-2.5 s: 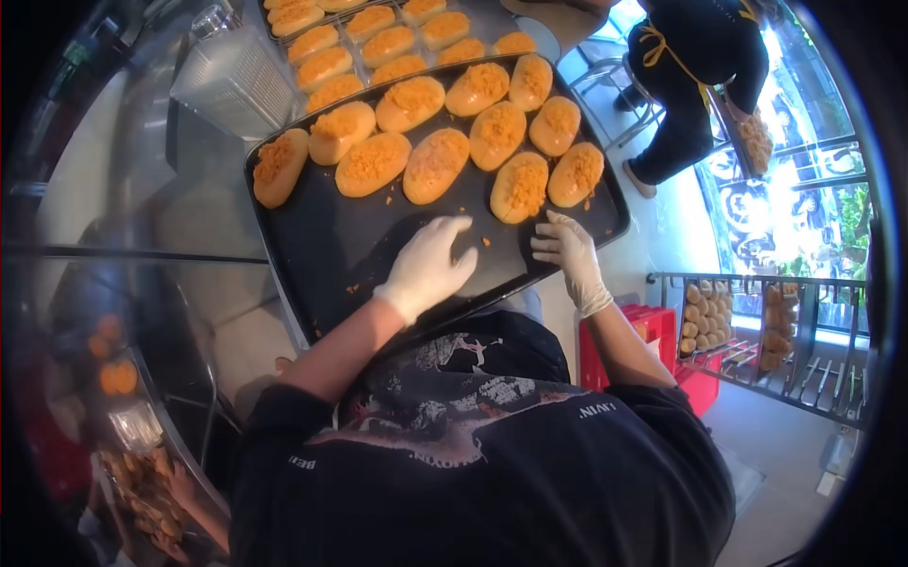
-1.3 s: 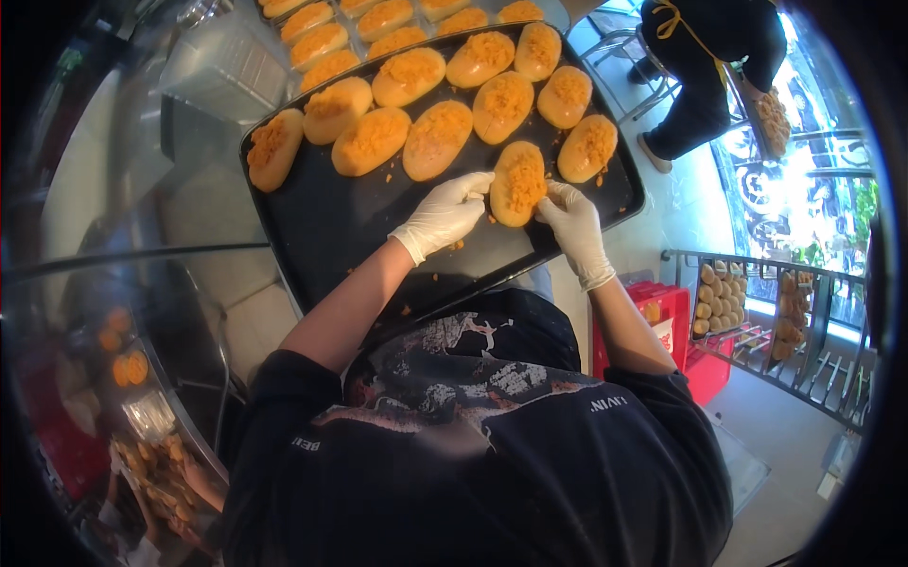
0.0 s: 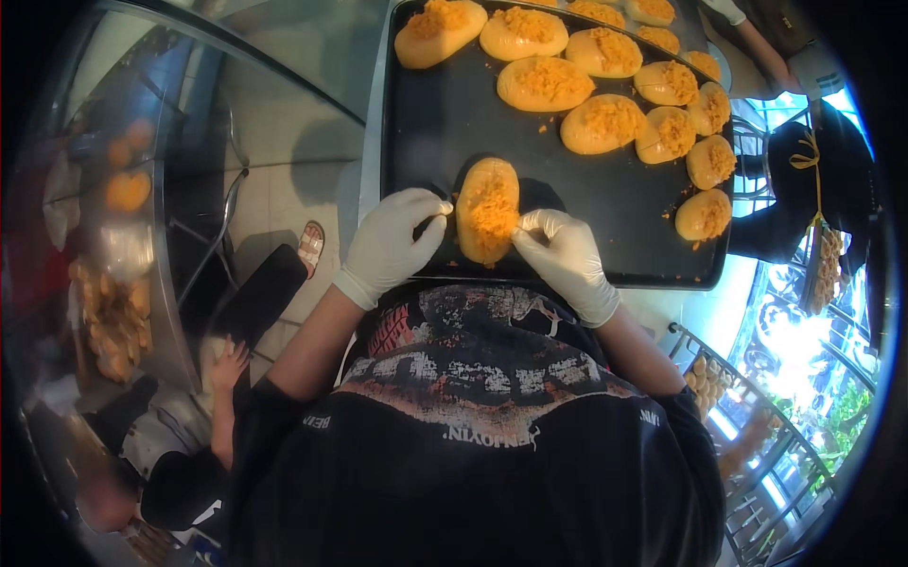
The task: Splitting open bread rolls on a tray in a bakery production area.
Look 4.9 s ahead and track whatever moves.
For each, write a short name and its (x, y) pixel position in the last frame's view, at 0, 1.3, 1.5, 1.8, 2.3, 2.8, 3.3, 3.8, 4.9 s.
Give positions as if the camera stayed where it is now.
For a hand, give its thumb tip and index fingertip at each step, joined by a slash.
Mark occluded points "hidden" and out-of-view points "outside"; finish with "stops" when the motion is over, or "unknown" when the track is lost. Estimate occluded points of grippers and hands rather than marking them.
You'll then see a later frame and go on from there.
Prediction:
left hand: (442, 219)/(444, 212) (490, 182)/(486, 170) (486, 181)/(484, 164) (484, 188)/(486, 160) (485, 200)/(490, 174) (480, 189)/(485, 166) (486, 175)/(487, 164) (478, 207)/(480, 193) (479, 191)/(482, 179)
right hand: (519, 234)/(521, 227) (508, 181)/(510, 170) (510, 166)/(510, 152) (512, 179)/(507, 162) (510, 185)/(503, 170) (513, 175)/(507, 158) (518, 176)/(511, 158) (510, 209)/(509, 194) (509, 184)/(509, 179)

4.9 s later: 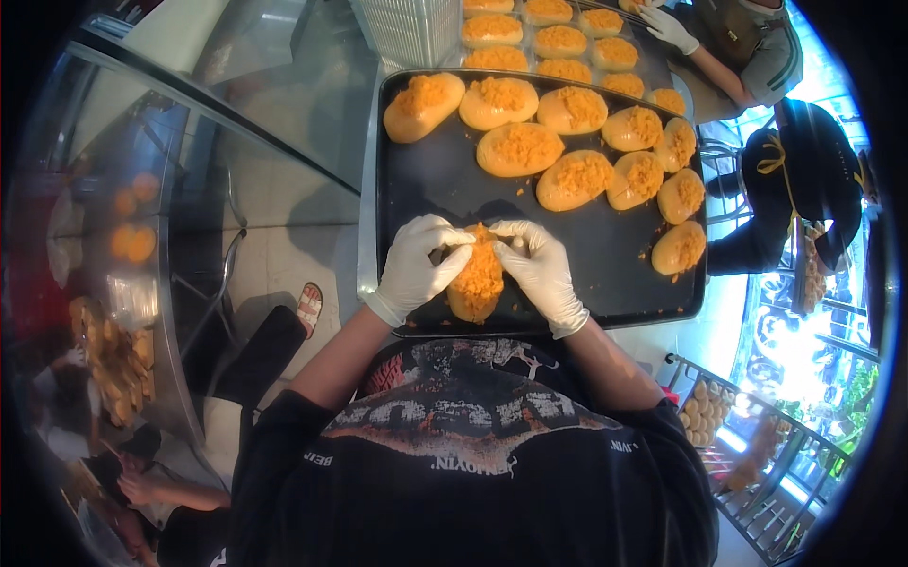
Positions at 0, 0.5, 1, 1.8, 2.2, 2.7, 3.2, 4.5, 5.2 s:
left hand: (466, 255)/(468, 243) (458, 256)/(462, 242) (454, 267)/(459, 245) (465, 296)/(461, 259) (457, 293)/(460, 271) (459, 305)/(454, 285) (465, 292)/(459, 270) (453, 282)/(457, 271) (469, 286)/(470, 263)
right hand: (493, 246)/(493, 240) (499, 258)/(495, 246) (503, 261)/(497, 249) (494, 275)/(495, 261) (501, 285)/(501, 274) (491, 306)/(495, 299) (493, 279)/(497, 269) (495, 294)/(492, 276) (501, 281)/(503, 264)

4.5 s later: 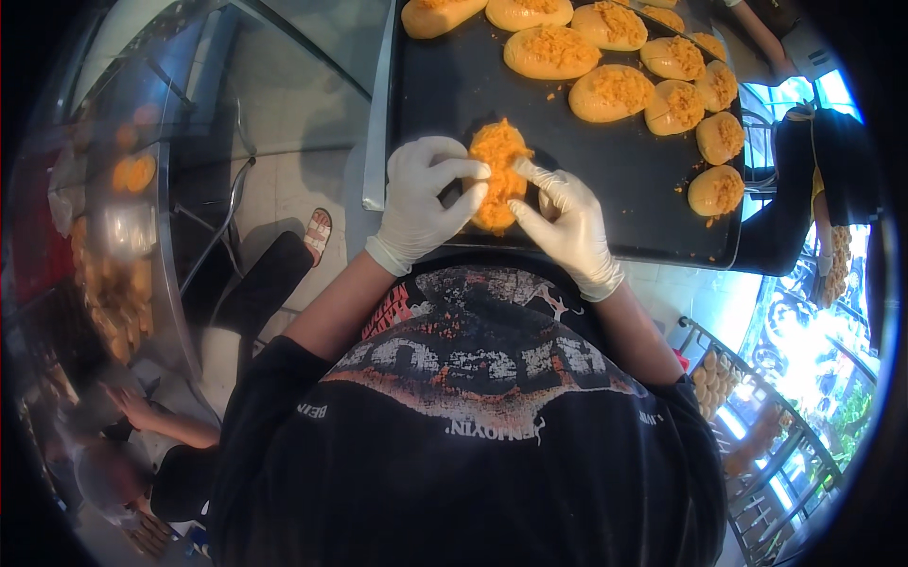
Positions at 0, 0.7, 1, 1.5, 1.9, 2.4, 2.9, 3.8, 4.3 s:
left hand: (472, 187)/(477, 173) (489, 192)/(492, 165) (498, 192)/(502, 159) (488, 178)/(497, 161) (494, 183)/(505, 165) (468, 174)/(467, 155) (474, 173)/(473, 156) (478, 198)/(482, 175) (468, 176)/(470, 151)
right hand: (518, 204)/(516, 185) (527, 189)/(529, 172) (524, 181)/(524, 167) (528, 179)/(529, 173) (524, 197)/(525, 183) (523, 194)/(521, 179) (521, 190)/(516, 173) (532, 195)/(529, 175) (524, 196)/(517, 168)

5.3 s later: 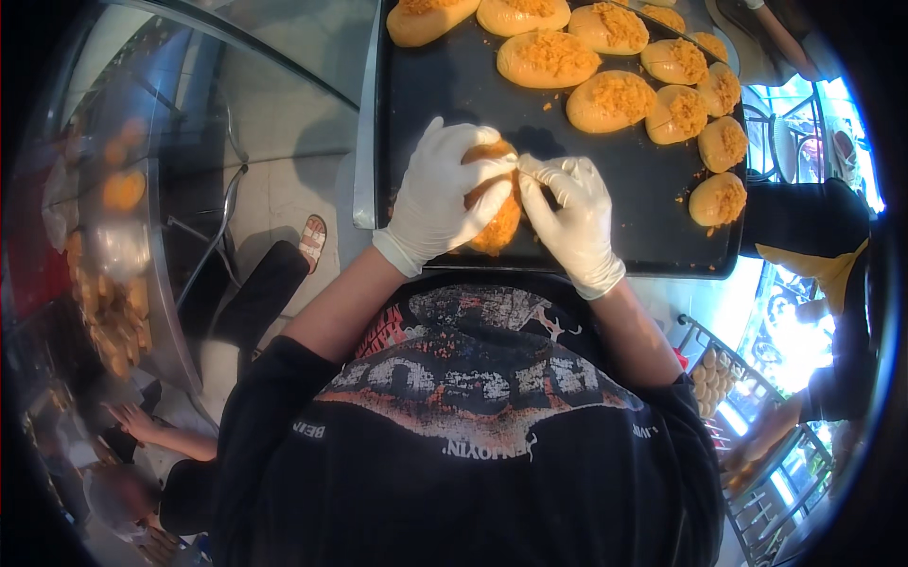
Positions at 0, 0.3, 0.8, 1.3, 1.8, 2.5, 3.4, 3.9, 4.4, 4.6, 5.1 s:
left hand: (495, 180)/(506, 159) (463, 161)/(477, 142) (459, 155)/(481, 131) (459, 156)/(469, 138) (450, 178)/(450, 148) (387, 196)/(374, 184) (534, 145)/(656, 151) (595, 69)/(700, 112) (475, 224)/(476, 199) (474, 227)/(479, 202) (482, 215)/(489, 198)
right hand: (526, 180)/(527, 167) (514, 164)/(516, 160) (542, 170)/(543, 169) (514, 140)/(509, 128) (595, 163)/(591, 192) (596, 196)/(595, 226) (537, 255)/(560, 164) (650, 163)/(666, 123) (521, 234)/(527, 233) (515, 218)/(519, 214) (517, 229)/(522, 205)

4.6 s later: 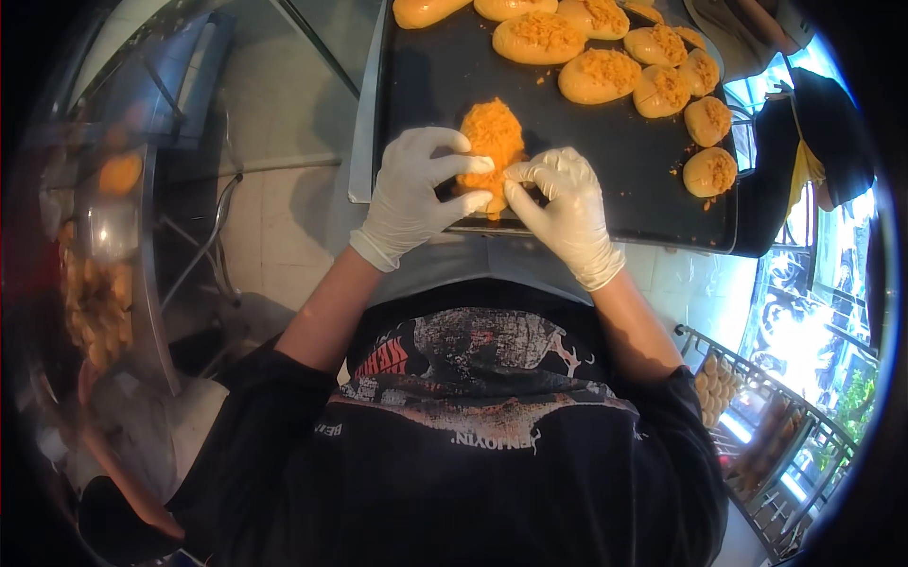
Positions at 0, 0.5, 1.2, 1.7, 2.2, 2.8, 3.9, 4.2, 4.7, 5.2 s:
left hand: (472, 195)/(477, 165) (479, 180)/(487, 159) (484, 196)/(485, 175) (483, 197)/(485, 163) (476, 192)/(479, 160) (456, 179)/(458, 171) (481, 197)/(486, 177) (481, 190)/(487, 167) (479, 168)/(494, 144) (483, 157)/(499, 139)
right hand: (514, 183)/(517, 178) (515, 193)/(520, 167) (512, 186)/(513, 171) (520, 184)/(520, 171) (511, 173)/(514, 165) (521, 191)/(524, 180) (529, 187)/(531, 180) (519, 189)/(522, 178) (528, 169)/(524, 156) (527, 160)/(523, 147)

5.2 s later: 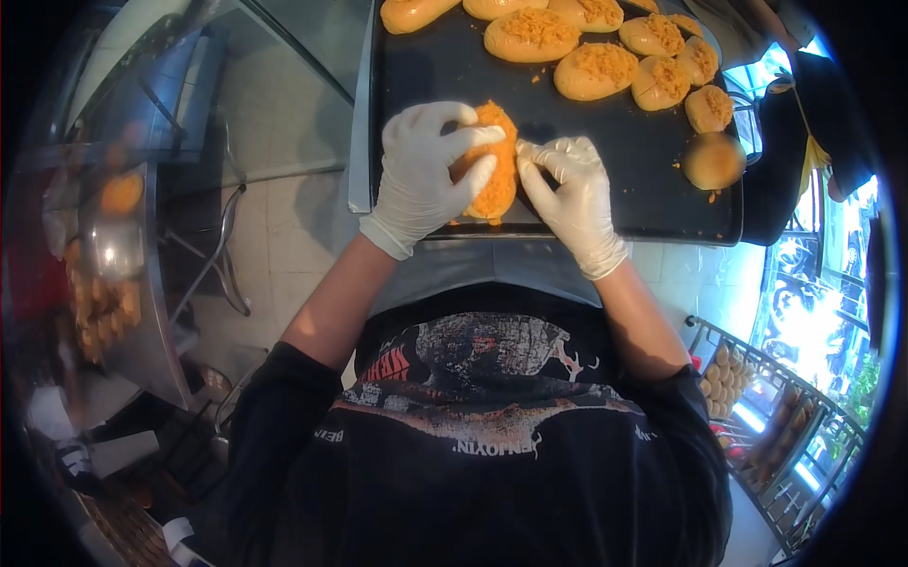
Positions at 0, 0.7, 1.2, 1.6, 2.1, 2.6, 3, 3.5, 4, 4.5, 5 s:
left hand: (481, 161)/(497, 142) (463, 141)/(460, 123) (441, 149)/(442, 132) (451, 188)/(453, 171) (457, 180)/(457, 157) (460, 167)/(462, 152) (471, 168)/(476, 151) (462, 173)/(466, 153) (444, 181)/(442, 166) (433, 187)/(437, 177) (496, 181)/(498, 179)
right hand: (526, 162)/(522, 149) (521, 155)/(519, 137) (505, 165)/(504, 140) (496, 188)/(482, 149) (513, 186)/(509, 151) (518, 188)/(526, 182) (505, 171)/(501, 151) (530, 175)/(530, 164) (515, 216)/(532, 215) (528, 217)/(536, 212) (508, 177)/(512, 171)

